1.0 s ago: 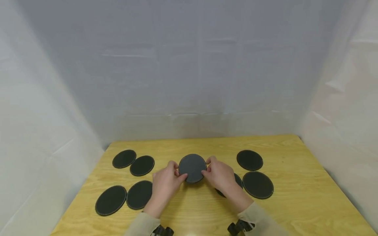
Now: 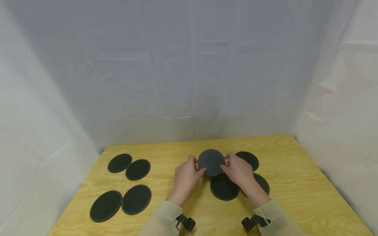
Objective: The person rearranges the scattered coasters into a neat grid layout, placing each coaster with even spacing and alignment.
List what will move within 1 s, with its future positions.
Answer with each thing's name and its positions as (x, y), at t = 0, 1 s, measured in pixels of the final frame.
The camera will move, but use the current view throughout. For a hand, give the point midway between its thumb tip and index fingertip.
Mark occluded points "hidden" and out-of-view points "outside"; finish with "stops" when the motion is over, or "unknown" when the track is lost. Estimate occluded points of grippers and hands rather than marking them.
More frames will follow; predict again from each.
round black coaster: (211, 163) (220, 161)
left hand: (196, 165) (206, 161)

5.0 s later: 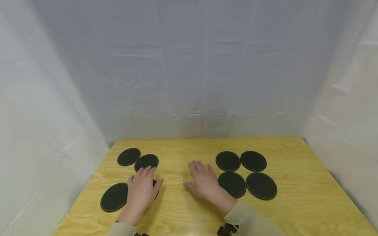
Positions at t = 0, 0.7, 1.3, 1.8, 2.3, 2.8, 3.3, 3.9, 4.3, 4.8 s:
round black coaster: (145, 192) (145, 192) (145, 192) (145, 192) (145, 192) (145, 192) (146, 192) (146, 191) (149, 189) (160, 183)
left hand: (155, 172) (141, 178) (137, 182) (137, 185) (136, 188) (136, 189) (136, 190) (136, 189) (139, 187) (149, 183)
right hand: (182, 171) (163, 181) (155, 186) (154, 187) (152, 189) (152, 190) (154, 189) (154, 187) (156, 184) (166, 177)

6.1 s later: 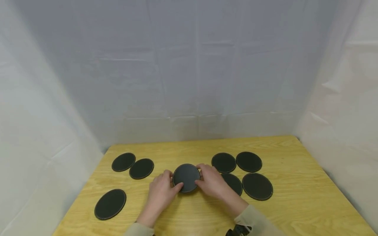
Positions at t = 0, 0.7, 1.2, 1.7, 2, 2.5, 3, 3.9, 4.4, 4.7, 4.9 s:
round black coaster: (187, 178) (196, 179) (199, 180) (199, 181) (199, 183) (199, 184) (199, 184) (198, 188) stops
left hand: (174, 178) (183, 180) (186, 181) (186, 182) (185, 184) (186, 185) (185, 185) (170, 174) (150, 169) (143, 168) (138, 167)
right hand: (190, 172) (200, 174) (203, 175) (203, 176) (202, 179) (203, 180) (203, 180) (192, 169) (174, 167) (168, 165) (164, 162)

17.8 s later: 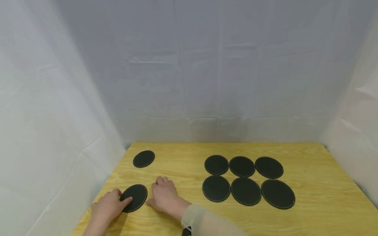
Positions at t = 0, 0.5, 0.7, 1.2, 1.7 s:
round black coaster: (133, 198) (138, 199) (139, 198) (141, 195) (152, 186)
left hand: (124, 196) (129, 198) (129, 197) (130, 195) (141, 184)
right hand: (147, 193) (146, 195) (146, 194) (149, 191) (159, 180)

